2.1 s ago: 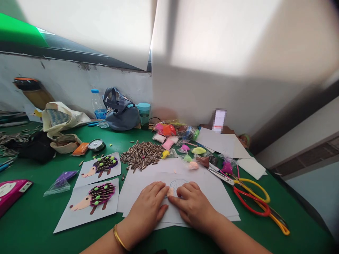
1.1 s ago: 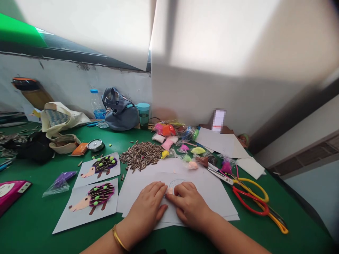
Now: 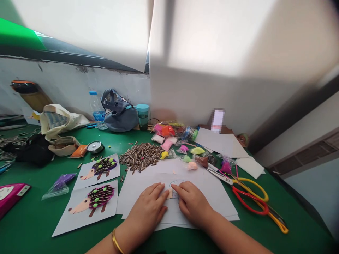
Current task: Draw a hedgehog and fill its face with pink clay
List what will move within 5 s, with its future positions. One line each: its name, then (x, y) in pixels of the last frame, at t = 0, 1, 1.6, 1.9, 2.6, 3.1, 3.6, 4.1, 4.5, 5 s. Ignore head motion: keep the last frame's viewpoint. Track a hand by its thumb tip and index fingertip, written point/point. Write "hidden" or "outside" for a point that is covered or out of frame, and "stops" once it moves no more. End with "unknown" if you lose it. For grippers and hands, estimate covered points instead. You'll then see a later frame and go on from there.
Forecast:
left hand: (163, 204)/(169, 192) (168, 206)/(172, 191) (169, 206)/(172, 190) (168, 205)/(171, 190) (170, 205)/(172, 188) (166, 201)/(169, 190) (163, 199)/(168, 195) stops
right hand: (182, 198)/(170, 187) (183, 196)/(171, 185) (182, 197)/(171, 189) (182, 198)/(171, 192) (183, 195)/(171, 188) (181, 198)/(169, 190) (180, 200)/(168, 191) (179, 201)/(167, 194) (182, 201)/(170, 197) (183, 201)/(171, 197)

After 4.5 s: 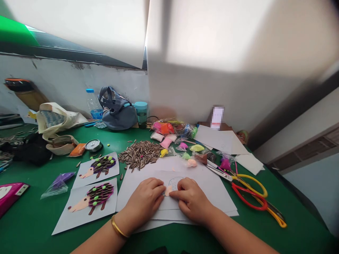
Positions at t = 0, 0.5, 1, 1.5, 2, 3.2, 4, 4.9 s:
right hand: (182, 198)/(169, 194) (183, 198)/(170, 194) (182, 197)/(170, 192) (183, 201)/(172, 200) (182, 198)/(172, 198) (182, 201)/(172, 200) (179, 204)/(168, 201) (179, 205)/(168, 201)

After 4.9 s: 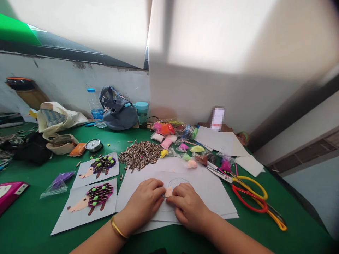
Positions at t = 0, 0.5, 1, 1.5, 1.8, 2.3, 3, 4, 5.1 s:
left hand: (162, 197)/(167, 195) (162, 198)/(168, 194) (162, 198)/(169, 192) (165, 197)/(170, 193) (161, 198)/(168, 192) (161, 198)/(171, 189) (162, 198)/(170, 189) (161, 202)/(169, 187) (160, 201)/(168, 191)
right hand: (179, 206)/(168, 202) (180, 204)/(168, 197) (180, 204)/(168, 195) (180, 200)/(169, 190) (179, 199)/(168, 189) (183, 201)/(171, 197) (182, 204)/(170, 199) (178, 207)/(166, 199) (180, 202)/(168, 195)

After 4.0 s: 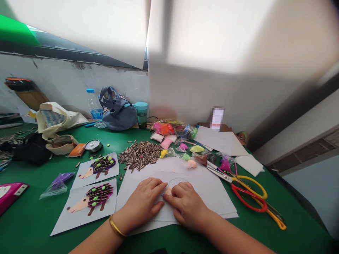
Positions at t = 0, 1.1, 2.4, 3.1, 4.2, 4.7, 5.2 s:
left hand: (161, 202)/(169, 187) (160, 201)/(168, 191) (162, 201)/(169, 191) (166, 203)/(171, 189) (162, 210)/(168, 190) unknown
right hand: (177, 207)/(166, 199) (179, 202)/(167, 195) (178, 199)/(169, 191) (180, 195)/(170, 187) (178, 206)/(166, 198) stops

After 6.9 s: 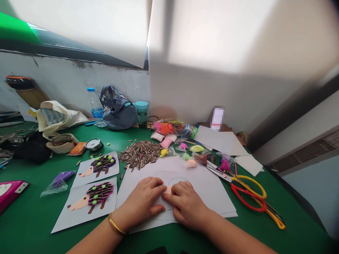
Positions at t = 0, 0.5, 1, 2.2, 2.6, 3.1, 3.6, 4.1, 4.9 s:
left hand: (162, 208)/(169, 190) (162, 208)/(168, 189) (162, 191)/(165, 188) (160, 196)/(160, 197) (162, 192)/(162, 195) (162, 194)/(164, 195) (160, 193)/(161, 197) (160, 197)/(166, 193) (157, 200)/(166, 192)
right hand: (175, 206)/(164, 197) (175, 172)/(176, 173) (171, 190)/(169, 193) (183, 186)/(180, 186) stops

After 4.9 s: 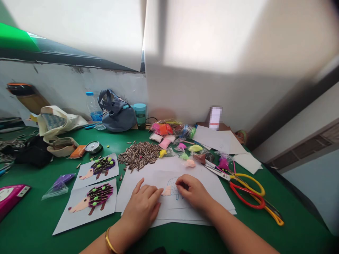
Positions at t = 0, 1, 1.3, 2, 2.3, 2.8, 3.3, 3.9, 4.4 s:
right hand: (180, 187)/(177, 187) (180, 172)/(175, 171) (185, 176)/(182, 176) (188, 177)/(182, 173) (190, 177)/(182, 173) (189, 176)/(182, 174) (189, 174)/(183, 173) (188, 178)/(186, 177) (192, 165)/(190, 157)

